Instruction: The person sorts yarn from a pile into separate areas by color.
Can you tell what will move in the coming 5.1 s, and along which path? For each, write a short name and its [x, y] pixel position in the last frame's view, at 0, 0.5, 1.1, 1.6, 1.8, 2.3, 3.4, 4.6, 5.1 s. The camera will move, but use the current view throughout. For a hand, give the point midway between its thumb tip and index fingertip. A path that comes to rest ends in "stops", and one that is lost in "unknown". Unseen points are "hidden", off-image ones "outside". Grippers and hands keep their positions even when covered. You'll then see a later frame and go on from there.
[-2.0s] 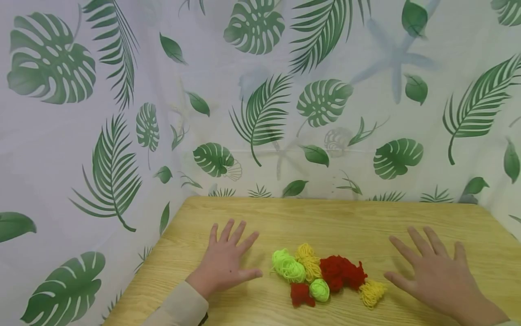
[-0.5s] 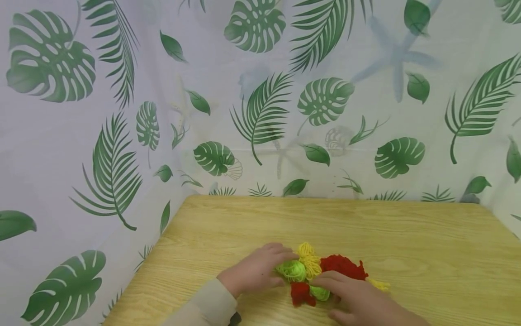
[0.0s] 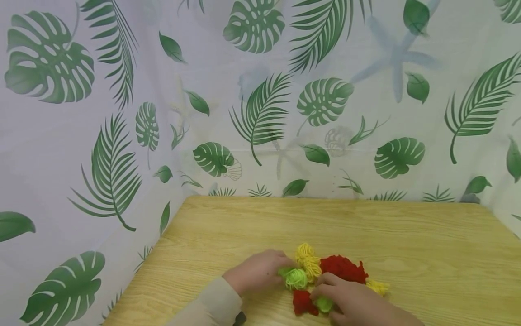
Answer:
small neon green yarn ball: [325, 303] [337, 287] [371, 256] [406, 245] [416, 245] [444, 248] [445, 258] stops
large neon green yarn bundle: [293, 276] [293, 277] [293, 277] [293, 277] [293, 277] [293, 278] [300, 259] [403, 232] [406, 239]
left hand: [298, 265] [298, 265] [297, 265] [297, 266] [297, 265] [297, 266] [302, 250] [393, 229] [397, 231]
right hand: [320, 300] [329, 282] [361, 248] [394, 238] [404, 238] [428, 240] [431, 241] [439, 238] [441, 240]

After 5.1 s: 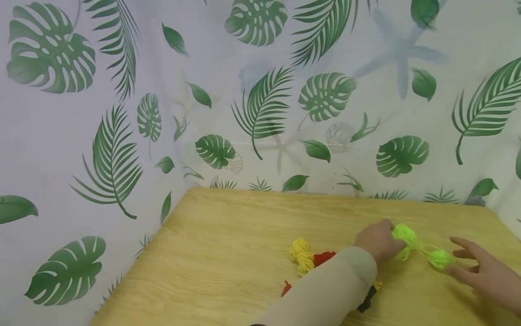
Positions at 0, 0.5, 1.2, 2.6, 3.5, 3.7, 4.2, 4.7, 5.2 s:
large neon green yarn bundle: [404, 239] [409, 241] [417, 244] stops
small yellow yarn bundle: [377, 287] [377, 287] [377, 287] [377, 287] [365, 295] [365, 290] [364, 254] [356, 225] [343, 215]
large yellow yarn bundle: [302, 255] [302, 255] [302, 255] [302, 255] [298, 263] stops
right hand: [440, 241] [437, 241] [421, 234] [364, 269] [364, 284] [366, 279] [363, 248] [354, 221] [345, 213]

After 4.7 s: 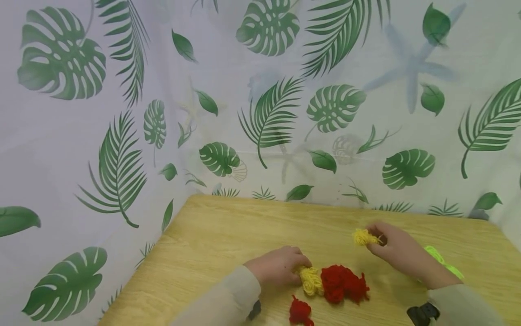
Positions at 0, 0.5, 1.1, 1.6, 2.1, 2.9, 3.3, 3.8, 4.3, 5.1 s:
small yellow yarn bundle: [365, 237] [350, 226] [345, 230] stops
large yellow yarn bundle: [311, 279] [311, 280] [309, 279] [310, 278] [311, 264] [335, 239] [338, 241] [331, 242] stops
left hand: [310, 266] [309, 267] [308, 266] [310, 264] [311, 249] [329, 232] [331, 234] [329, 229] [327, 242] [313, 284]
right hand: [362, 233] [351, 224] [347, 227] [347, 229] [350, 230] [354, 231] [354, 230] [357, 228] [359, 235] [344, 262]

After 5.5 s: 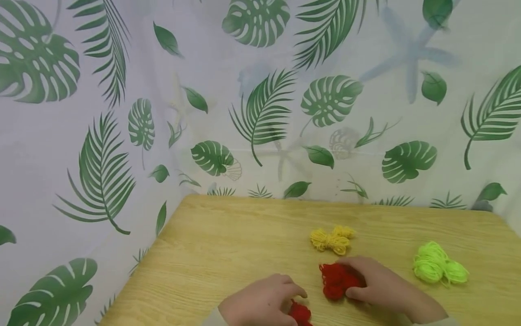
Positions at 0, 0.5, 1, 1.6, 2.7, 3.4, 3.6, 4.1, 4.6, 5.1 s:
small red yarn ball: [300, 314] [300, 316] [301, 319] [277, 283] [237, 248] [234, 250] stops
large red yarn bundle: [342, 281] [342, 281] [342, 282] [343, 281] [343, 280] [342, 281] [341, 279] [328, 267] [299, 254] [272, 255]
left hand: [307, 299] [306, 306] [306, 309] [284, 278] [249, 242] [246, 245] [246, 245] [245, 244] stops
right hand: [339, 268] [340, 267] [341, 267] [341, 267] [341, 265] [340, 266] [340, 263] [328, 251] [304, 241] [281, 242]

